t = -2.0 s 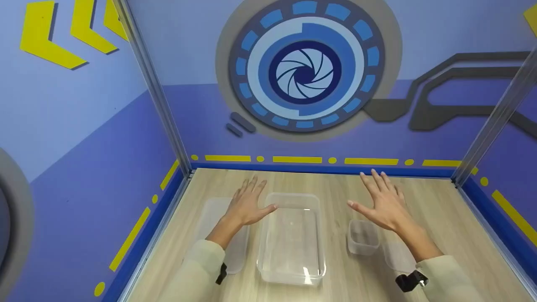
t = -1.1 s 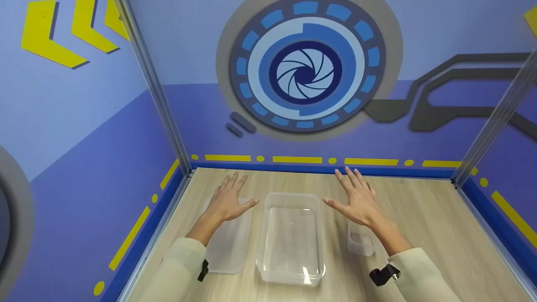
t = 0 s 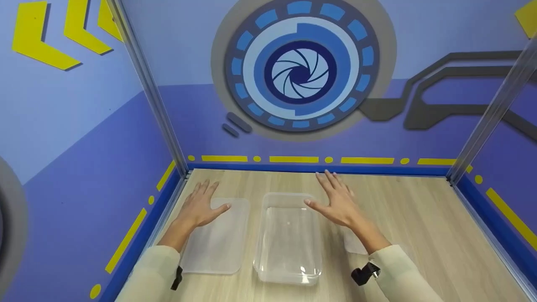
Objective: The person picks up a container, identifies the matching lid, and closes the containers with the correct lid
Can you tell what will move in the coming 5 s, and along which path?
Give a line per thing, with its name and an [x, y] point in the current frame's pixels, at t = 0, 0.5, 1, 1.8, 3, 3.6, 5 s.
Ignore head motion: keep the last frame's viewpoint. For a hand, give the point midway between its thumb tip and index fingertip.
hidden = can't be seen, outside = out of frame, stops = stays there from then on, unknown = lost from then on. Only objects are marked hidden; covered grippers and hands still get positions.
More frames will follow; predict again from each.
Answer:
left hand: [227, 196] [217, 200] [209, 201] [204, 198] [187, 203] [191, 210] [193, 218]
right hand: [314, 190] [302, 193] [288, 197] [271, 206] [250, 210] [246, 217] [236, 229]

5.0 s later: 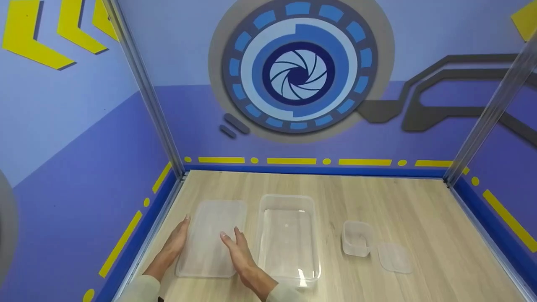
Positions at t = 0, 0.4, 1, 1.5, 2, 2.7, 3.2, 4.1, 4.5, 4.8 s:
large translucent rectangular lid: [213, 237] [213, 237] [212, 237] [212, 237] [211, 232] [212, 224] [216, 220] [229, 214] [236, 213] [242, 211]
left hand: [190, 220] [191, 221] [193, 221] [187, 219] [185, 217] [185, 211] [190, 208] [203, 203] [207, 203] [216, 204]
right hand: [233, 232] [230, 237] [231, 239] [232, 235] [233, 230] [239, 223] [244, 218] [261, 216] [272, 218] [277, 215]

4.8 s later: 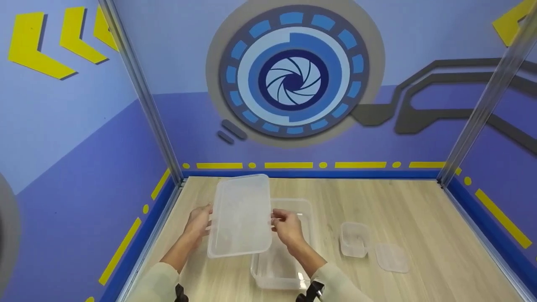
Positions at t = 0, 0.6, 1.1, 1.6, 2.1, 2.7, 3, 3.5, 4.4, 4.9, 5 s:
large translucent rectangular lid: [241, 215] [255, 214] [265, 214] [271, 214] [276, 214] [282, 211] [283, 209] [286, 208] [286, 203] stops
left hand: [215, 209] [229, 213] [238, 215] [243, 213] [247, 212] [253, 209] [254, 207] [258, 204] [258, 200] stops
right hand: [276, 218] [289, 213] [299, 215] [305, 216] [310, 216] [315, 212] [317, 211] [319, 210] [318, 205] stops

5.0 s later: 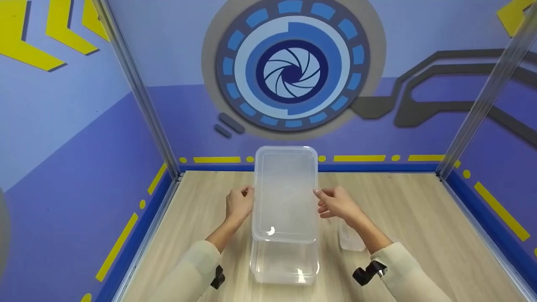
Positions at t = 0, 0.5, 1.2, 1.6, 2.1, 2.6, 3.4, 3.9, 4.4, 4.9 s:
large translucent rectangular lid: [285, 194] [288, 187] [287, 182] [286, 181] [286, 181] [287, 181] [286, 184] [288, 189] [290, 196] [290, 199]
right hand: [317, 197] [320, 192] [323, 186] [325, 184] [325, 184] [325, 185] [323, 189] [324, 192] [324, 196] [325, 198]

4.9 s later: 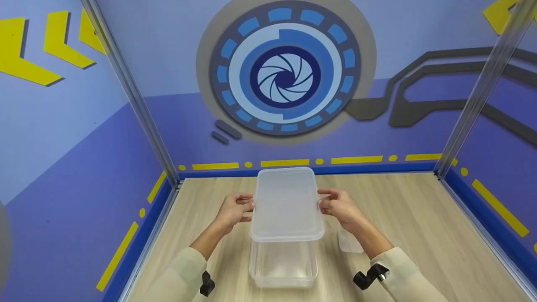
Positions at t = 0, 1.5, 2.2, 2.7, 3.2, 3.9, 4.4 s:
large translucent rectangular lid: [287, 203] [282, 220] [282, 227] [283, 230] [284, 233] stops
left hand: [256, 203] [255, 217] [256, 225] [256, 227] [257, 229] stops
right hand: [321, 201] [316, 219] [316, 225] [315, 228] [316, 230] stops

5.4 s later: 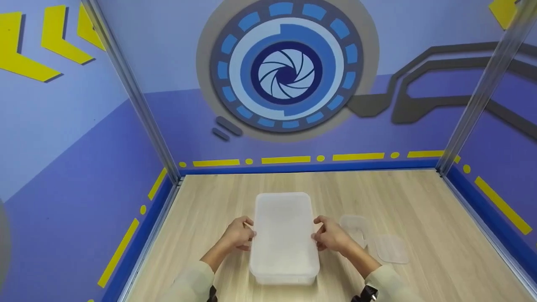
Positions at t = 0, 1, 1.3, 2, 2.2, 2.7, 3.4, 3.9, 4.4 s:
left hand: [258, 232] [258, 232] [258, 232] [270, 218] [279, 214] [288, 203] [306, 200] [317, 202] [333, 201]
right hand: [315, 233] [315, 232] [316, 232] [317, 227] [317, 224] [323, 209] [338, 203] [355, 202] [370, 200]

